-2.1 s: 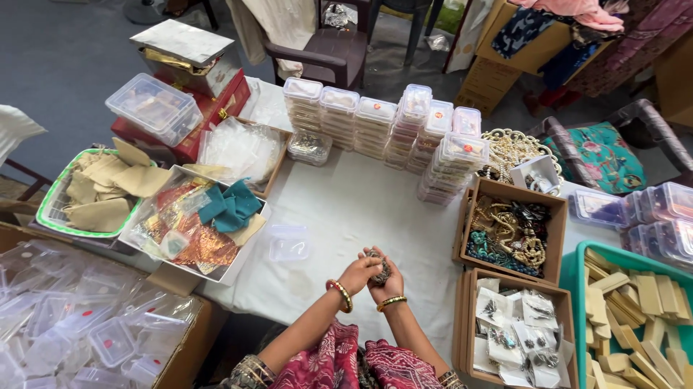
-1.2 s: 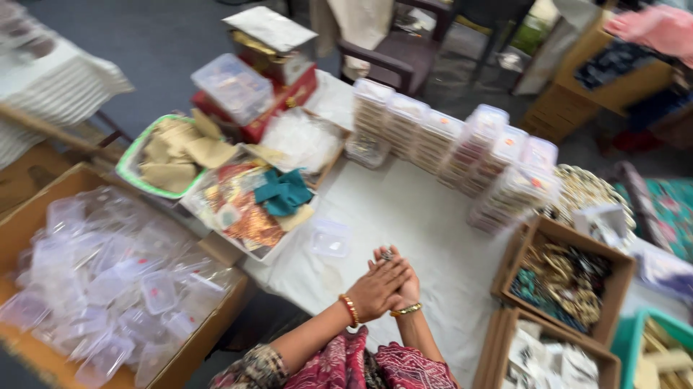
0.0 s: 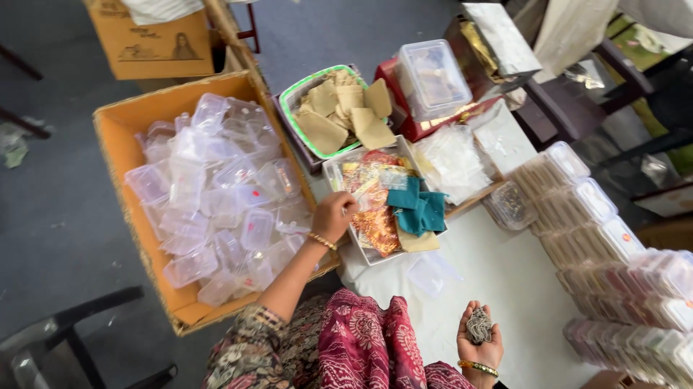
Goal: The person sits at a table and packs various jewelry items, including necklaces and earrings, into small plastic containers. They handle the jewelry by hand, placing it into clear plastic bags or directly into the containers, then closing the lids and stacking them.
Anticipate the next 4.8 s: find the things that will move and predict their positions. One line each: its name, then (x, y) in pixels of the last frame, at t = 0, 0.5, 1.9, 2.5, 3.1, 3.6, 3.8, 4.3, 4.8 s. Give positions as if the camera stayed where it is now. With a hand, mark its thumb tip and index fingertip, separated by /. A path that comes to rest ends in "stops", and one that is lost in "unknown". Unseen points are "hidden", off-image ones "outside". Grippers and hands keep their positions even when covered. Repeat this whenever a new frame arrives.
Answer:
bunched silver chain necklace: (479, 325) (474, 349) (472, 366) (458, 364) (464, 365) (483, 379) outside stops
small clear plastic zip bag: hidden hidden hidden hidden hidden (462, 241) (462, 241) (474, 244) (474, 271)
left hand: (356, 202)/(350, 204) (437, 165)/(438, 159) (454, 188)/(455, 174) (449, 186)/(452, 183) (467, 206)/(464, 203) (510, 308)/(500, 309) (488, 300)/(493, 298) (463, 260)/(465, 253) (499, 317)/(500, 311)
right hand: (496, 327)/(486, 305) (497, 352)/(485, 330) (496, 371)/(486, 349) (483, 368)/(473, 348) (488, 368)/(477, 348) (508, 384)/(497, 364) outside/(504, 378) stops

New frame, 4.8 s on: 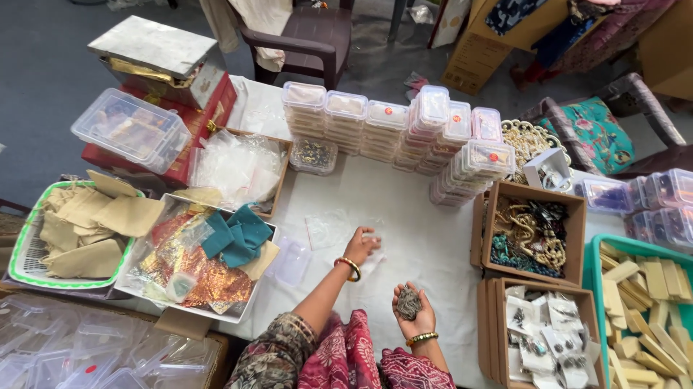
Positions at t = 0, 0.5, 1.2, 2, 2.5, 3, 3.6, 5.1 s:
bunched silver chain necklace: (408, 303) (408, 310) (380, 286) (368, 274) (368, 274) (368, 274) (383, 277) (369, 258)
clear plastic zip bag: (368, 239) (373, 241) (367, 251) (367, 251) (371, 262) (376, 269) (384, 271) (370, 262)
small clear plastic zip bag: (325, 228) (325, 228) (325, 228) (318, 222) (284, 215) (244, 205) stops
left hand: (371, 241)/(369, 235) (357, 267)/(361, 263) (375, 275)/(372, 272) (345, 223)/(356, 208) (314, 185)/(314, 190) (307, 232)/(306, 213) (371, 271)/(371, 270) (355, 268)/(352, 265)
right hand: (423, 290)/(408, 283) (423, 297)/(408, 290) (396, 277)/(382, 271) (391, 283)/(405, 280) (386, 278)/(388, 282) (385, 287)/(400, 272) (385, 295)/(396, 277) (388, 272)/(391, 268)

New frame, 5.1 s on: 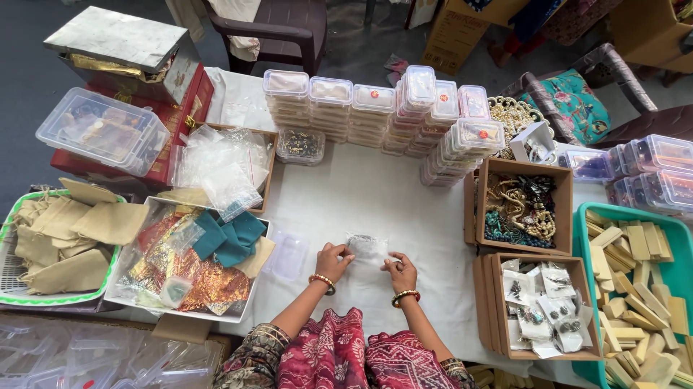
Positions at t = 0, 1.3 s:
left hand: (353, 257)/(350, 254) (343, 268)/(343, 256)
right hand: (386, 258)/(388, 254) (368, 263)/(375, 252)

